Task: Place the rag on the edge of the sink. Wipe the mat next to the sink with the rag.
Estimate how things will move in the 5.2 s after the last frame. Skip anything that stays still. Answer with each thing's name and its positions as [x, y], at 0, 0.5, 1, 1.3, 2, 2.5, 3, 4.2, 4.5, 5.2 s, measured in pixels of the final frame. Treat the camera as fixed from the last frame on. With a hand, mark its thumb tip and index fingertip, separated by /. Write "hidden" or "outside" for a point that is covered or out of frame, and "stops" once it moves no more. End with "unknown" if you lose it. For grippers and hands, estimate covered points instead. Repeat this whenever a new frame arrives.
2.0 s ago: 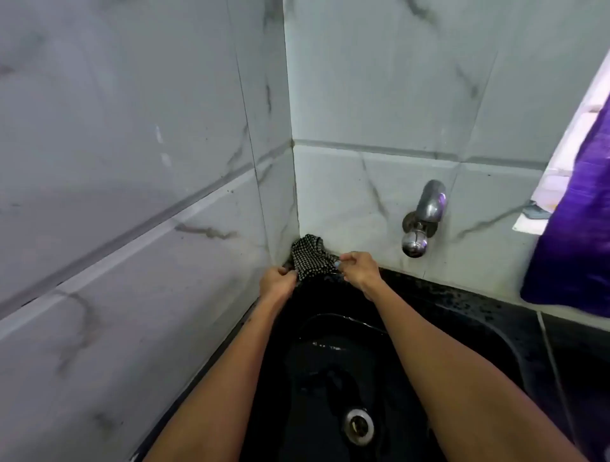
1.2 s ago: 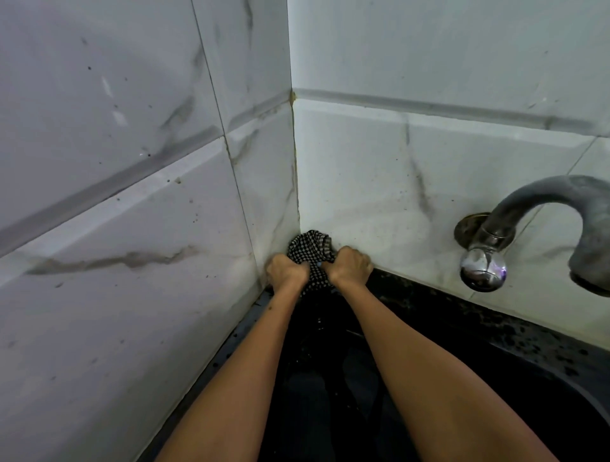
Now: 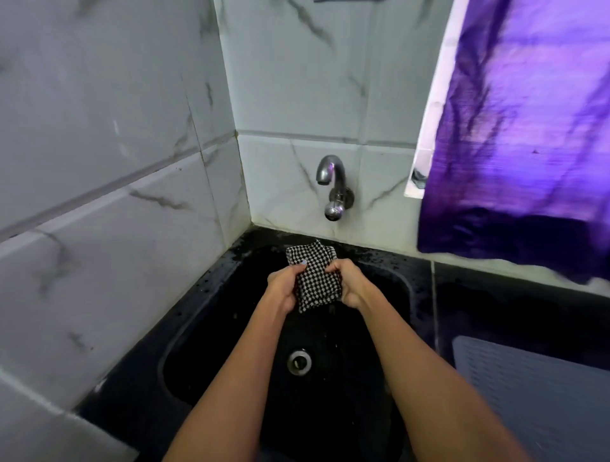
black-and-white checkered rag: [315, 275] [445, 359] [537, 405] [551, 408] [567, 390] [513, 421] [540, 384] [488, 362] [510, 344] [504, 352]
left hand: [309, 267]/[310, 270] [436, 342]/[431, 341] [533, 391]/[524, 382] [534, 357]/[567, 386] [472, 431]/[454, 389] [472, 435]/[457, 391] [482, 429]/[464, 382] [476, 429]/[461, 381] stops
right hand: [326, 271]/[319, 268] [446, 348]/[444, 343] [538, 388]/[550, 364] [548, 379]/[541, 375] [576, 429]/[570, 395] [511, 448]/[503, 400] [547, 394]/[531, 378] [491, 381]/[476, 346] [529, 354]/[512, 328] [534, 365]/[511, 339]

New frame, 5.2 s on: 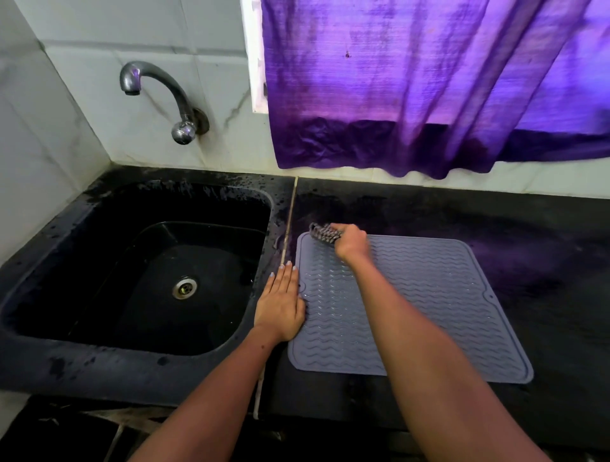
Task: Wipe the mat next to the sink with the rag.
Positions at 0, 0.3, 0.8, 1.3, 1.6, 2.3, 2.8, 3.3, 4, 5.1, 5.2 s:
black-and-white checkered rag: [328, 234] [352, 244] [358, 227] [365, 244] [373, 244] [381, 253] [385, 246] [404, 230] [426, 233] [441, 248] [441, 248]
left hand: [300, 292]/[294, 263] [300, 292]/[293, 263] [301, 293]/[294, 264] [300, 293]/[293, 264] [303, 276]/[295, 255] [306, 279]/[294, 257] [306, 278]/[294, 257] [308, 282]/[294, 257] [308, 282]/[294, 257] [302, 286]/[288, 265] [304, 287]/[289, 265]
right hand: [346, 239]/[335, 224] [351, 262]/[340, 234] [370, 231]/[366, 221] [365, 265]/[351, 234] [381, 233]/[377, 229] [393, 246]/[394, 241] [392, 265]/[374, 237] [412, 239]/[411, 218] [433, 242]/[434, 219] [428, 262]/[438, 238] [429, 259]/[439, 239]

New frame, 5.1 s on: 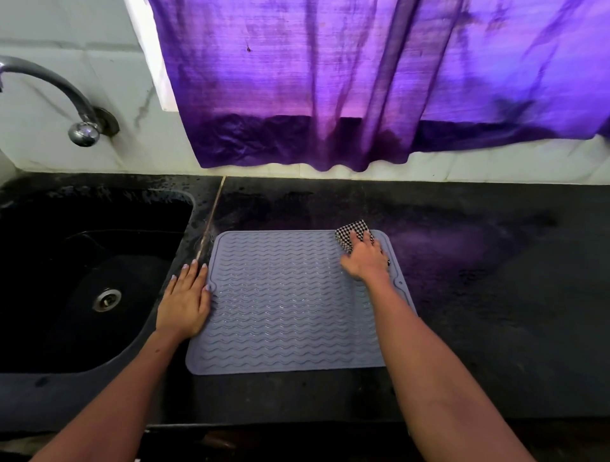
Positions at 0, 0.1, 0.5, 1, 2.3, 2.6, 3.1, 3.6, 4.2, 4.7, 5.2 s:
black-and-white checkered rag: [356, 238] [356, 238] [374, 236] [371, 236] [368, 241] [365, 263] [370, 272] [378, 271] [385, 299] [391, 321] [376, 328]
left hand: [207, 288]/[200, 266] [207, 288]/[201, 267] [206, 288]/[201, 265] [206, 287]/[201, 265] [206, 286]/[201, 264] [206, 287]/[202, 265] [206, 285]/[202, 264] [208, 287]/[202, 266] [207, 293]/[201, 272] [204, 299]/[200, 277] [203, 301]/[199, 280]
right hand: [344, 253]/[355, 229] [344, 250]/[355, 230] [380, 247]/[376, 231] [379, 243]/[382, 230] [383, 254]/[373, 236] [374, 273]/[368, 268] [386, 276]/[379, 269] [395, 286]/[384, 268] [386, 313]/[381, 289] [388, 339]/[386, 309] [373, 351]/[370, 317]

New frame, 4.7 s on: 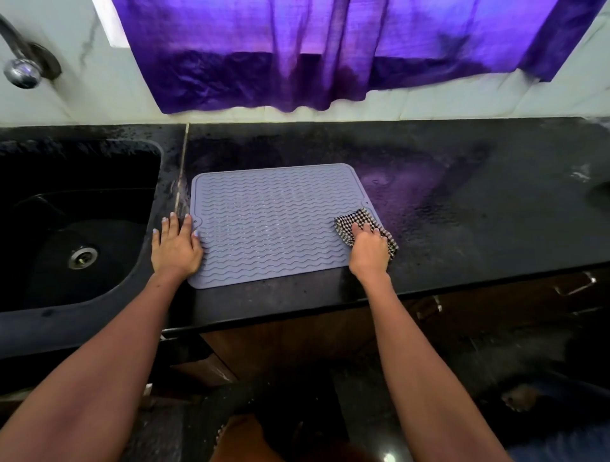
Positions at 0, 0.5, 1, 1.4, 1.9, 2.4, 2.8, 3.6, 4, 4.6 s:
black-and-white checkered rag: [362, 231] [351, 236] [334, 221] [316, 247] [275, 251] [222, 247] [205, 257] [195, 227] [192, 234] [208, 218]
left hand: [193, 232]/[184, 215] [192, 233]/[184, 216] [192, 232]/[184, 216] [192, 233]/[184, 216] [190, 235]/[184, 217] [185, 238]/[184, 217] [184, 240]/[184, 217] [182, 239]/[179, 218] [184, 237]/[183, 211] [188, 230]/[184, 207]
right hand: [361, 245]/[357, 222] [350, 254]/[345, 228] [345, 237]/[338, 216] [314, 268]/[306, 250] [279, 275]/[265, 258] [235, 260]/[219, 248] [219, 252]/[221, 250] [205, 219]/[198, 219] [205, 231]/[208, 229] [214, 222]/[213, 217]

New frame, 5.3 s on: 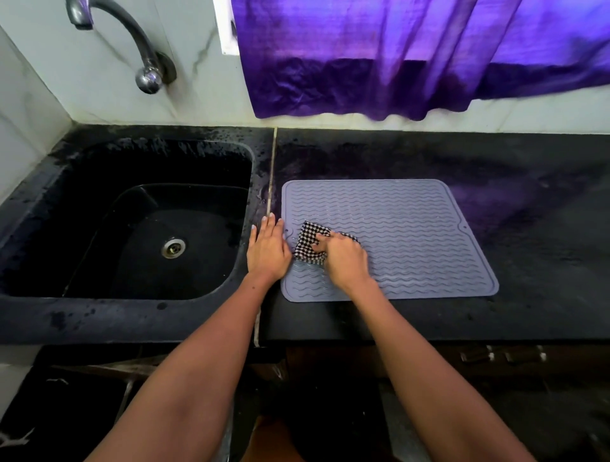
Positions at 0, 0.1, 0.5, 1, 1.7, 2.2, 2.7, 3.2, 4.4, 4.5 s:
black-and-white checkered rag: [317, 243] [315, 243] [334, 246] [347, 247] [375, 244] [390, 241] [399, 237] [401, 245] [444, 245] [456, 248]
right hand: [329, 252]/[314, 242] [330, 245]/[319, 241] [344, 255]/[341, 252] [362, 256]/[356, 248] [383, 258]/[374, 243] [400, 251]/[396, 243] [417, 242]/[404, 229] [415, 240]/[404, 239] [458, 248]/[448, 240] [476, 242]/[462, 233]

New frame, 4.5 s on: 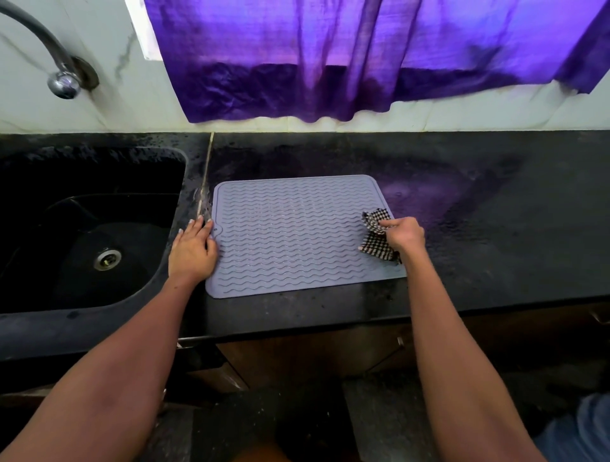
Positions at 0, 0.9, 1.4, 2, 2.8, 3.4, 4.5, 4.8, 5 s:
black-and-white checkered rag: [377, 234] [397, 254] [358, 250] [290, 250] [253, 239] [229, 218] [223, 182] [217, 189] [217, 188]
right hand: [393, 228]/[382, 220] [389, 264]/[399, 253] [350, 264]/[350, 259] [287, 263]/[288, 260] [244, 253]/[242, 243] [224, 229]/[227, 226] [240, 181]/[232, 176] [225, 191]/[222, 193] [228, 190]/[222, 190]

